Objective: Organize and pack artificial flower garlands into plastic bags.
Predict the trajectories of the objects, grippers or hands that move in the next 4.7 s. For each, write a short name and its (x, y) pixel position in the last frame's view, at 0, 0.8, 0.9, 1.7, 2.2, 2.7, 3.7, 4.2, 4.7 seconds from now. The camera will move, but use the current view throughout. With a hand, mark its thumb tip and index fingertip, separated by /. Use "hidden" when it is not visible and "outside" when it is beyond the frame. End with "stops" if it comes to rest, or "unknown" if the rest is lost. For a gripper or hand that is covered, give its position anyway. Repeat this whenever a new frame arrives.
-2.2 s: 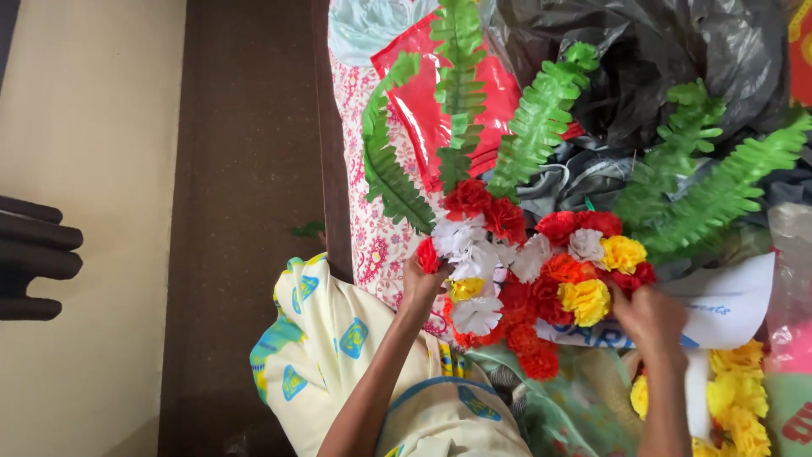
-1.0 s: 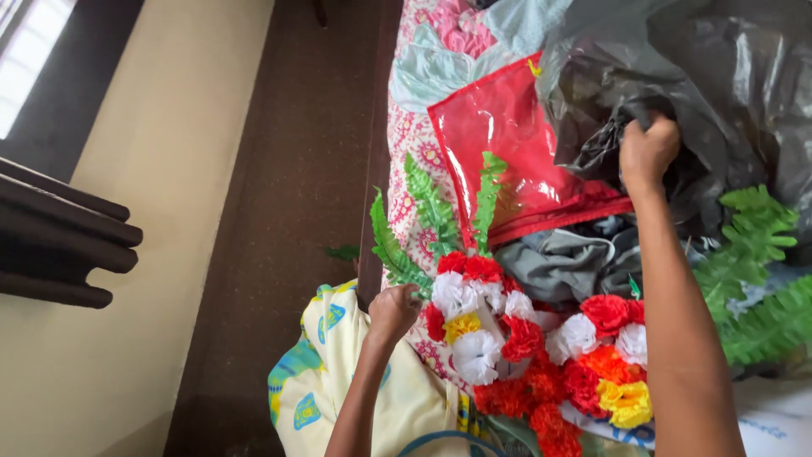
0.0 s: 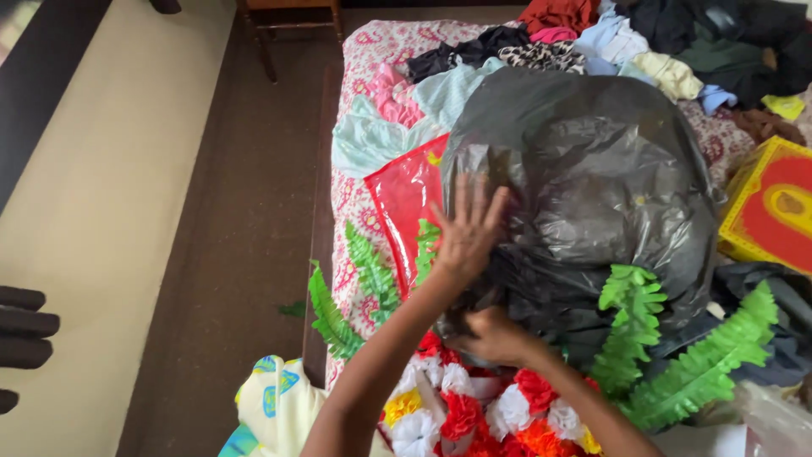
black plastic bag: (584, 197) (569, 201) (548, 195) (429, 229) (429, 207) (424, 207) (422, 178) (416, 171) (405, 182)
left hand: (491, 227)/(508, 188) (483, 220)/(486, 219) (479, 210)/(477, 213) (392, 309)/(393, 303) (445, 304)/(427, 267) (427, 269)/(432, 268) (384, 199)/(390, 203) (367, 226)/(371, 220) (374, 226)/(354, 210)
right hand: (454, 332)/(452, 315) (654, 163)/(658, 161) (642, 145)/(648, 150) (437, 191)/(456, 155) (473, 189)/(490, 157) (503, 247)/(514, 228) (465, 234)/(488, 200) (492, 121)/(513, 90) (477, 155)/(484, 155)

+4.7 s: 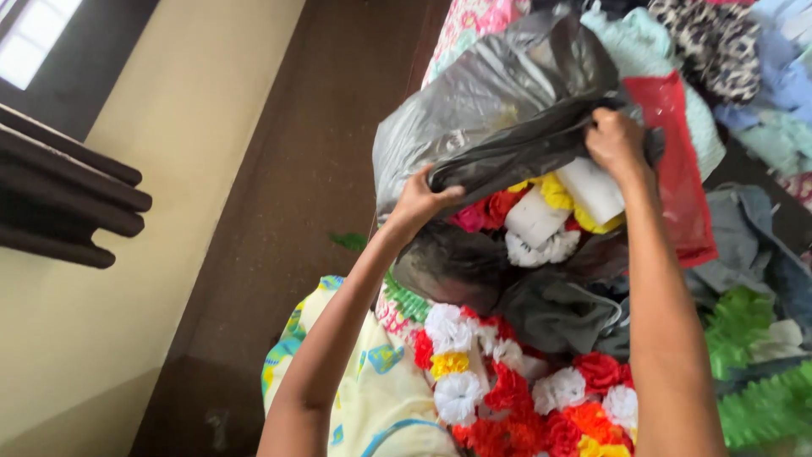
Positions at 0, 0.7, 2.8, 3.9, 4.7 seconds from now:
black plastic bag: (501, 146) (503, 176) (501, 165) (469, 165) (492, 159)
red and white flower ornament with ferns: (464, 358) (455, 357) (750, 418) (447, 279) (456, 270)
left hand: (459, 190)/(441, 167) (440, 176)/(444, 171) (437, 172)/(440, 168) (424, 197)/(428, 187) (413, 181)/(416, 176)
right hand: (590, 126)/(598, 128) (436, 420)/(445, 362) (779, 424)/(806, 384) (506, 244)/(553, 199) (510, 244)/(515, 232)

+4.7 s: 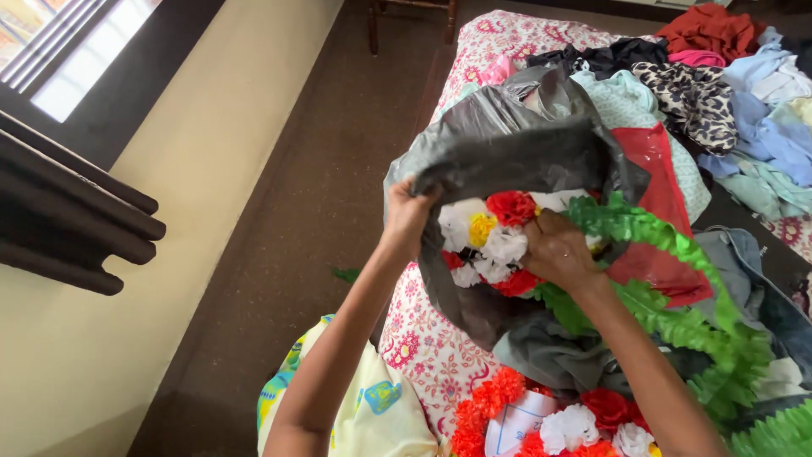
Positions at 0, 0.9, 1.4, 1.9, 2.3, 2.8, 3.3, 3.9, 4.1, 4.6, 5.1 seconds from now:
black plastic bag: (514, 171) (503, 181) (497, 191) (507, 175) (501, 175) (485, 178) (490, 182) (495, 187) (492, 173) stops
red and white flower ornament with ferns: (501, 239) (520, 238) (540, 226) (518, 226) (485, 239) (505, 233) (537, 208) (548, 185) (569, 190) stops
red, yellow and white flower ornament with ferns: (596, 429) (596, 429) (596, 429) (596, 429) (596, 429) (596, 429) (596, 429) (596, 429) (596, 429) (615, 436) (626, 426)
left hand: (441, 189)/(443, 186) (472, 209)/(463, 192) (437, 230)/(428, 215) (437, 214)/(436, 212) (435, 206)/(437, 203) (477, 216)/(478, 212) (467, 211)/(464, 211) (454, 216)/(451, 202) (452, 225)/(445, 210) (462, 232)/(454, 211) (460, 231)/(455, 213)
right hand: (528, 251)/(534, 239) (544, 247)/(552, 228) (568, 238)/(592, 231) (524, 238)/(545, 226) (502, 270)/(513, 250) (470, 185)/(479, 178) (477, 168)/(479, 159) (570, 231)/(581, 209) (706, 326)/(726, 316) (606, 422)/(630, 390) outside/(561, 400)

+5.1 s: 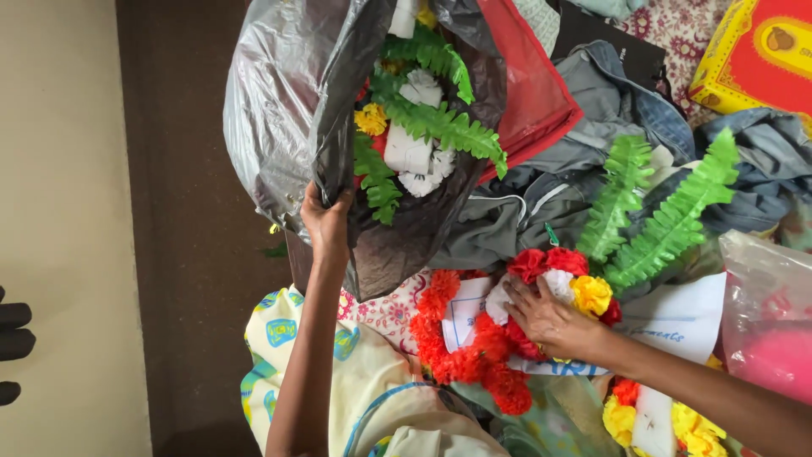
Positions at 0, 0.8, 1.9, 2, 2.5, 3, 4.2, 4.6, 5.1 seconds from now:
black plastic bag: (355, 114) (370, 131) (355, 116) (357, 122) (355, 109) (332, 102) (345, 108) (331, 124) (338, 124)
red, yellow and white flower ornament with ferns: (558, 298) (563, 321) (562, 290) (548, 266) (373, 181) (381, 150) (395, 129) stops
orange flower garland: (463, 353) (463, 353) (463, 353) (463, 353) (463, 353) (463, 353) (465, 259) (521, 213) (511, 247)
left hand: (349, 191)/(335, 175) (340, 189)/(331, 177) (347, 187)/(342, 179) (342, 184)/(338, 179) (323, 185)/(321, 177) (339, 187)/(337, 176) (326, 197)/(324, 186) (329, 198)/(326, 189) (353, 199)/(345, 189)
right hand: (541, 334)/(507, 296) (537, 291)/(533, 273) (578, 261)/(561, 245) (570, 229)/(545, 213) (377, 138)/(375, 130) (293, 122)/(291, 114) (488, 232)/(477, 222) (614, 186)/(621, 183) (476, 264)/(496, 223)

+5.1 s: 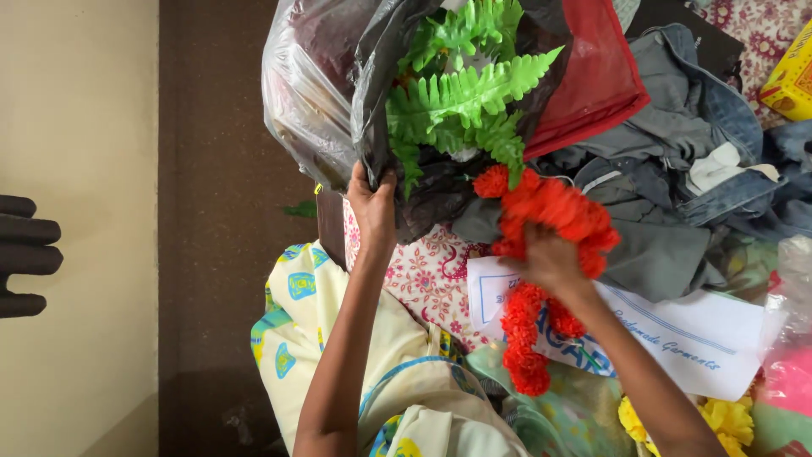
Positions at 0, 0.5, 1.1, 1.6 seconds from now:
black plastic bag: (387, 89) (393, 91) (397, 87) (402, 82)
orange flower garland: (552, 241) (605, 227) (571, 255) (570, 269)
left hand: (392, 171)/(385, 159) (390, 168)/(382, 151) (383, 170)/(370, 151) (348, 163)/(338, 146)
right hand: (506, 255)/(533, 215) (650, 196)/(661, 179) (557, 226)/(579, 207) (563, 256)/(565, 231)

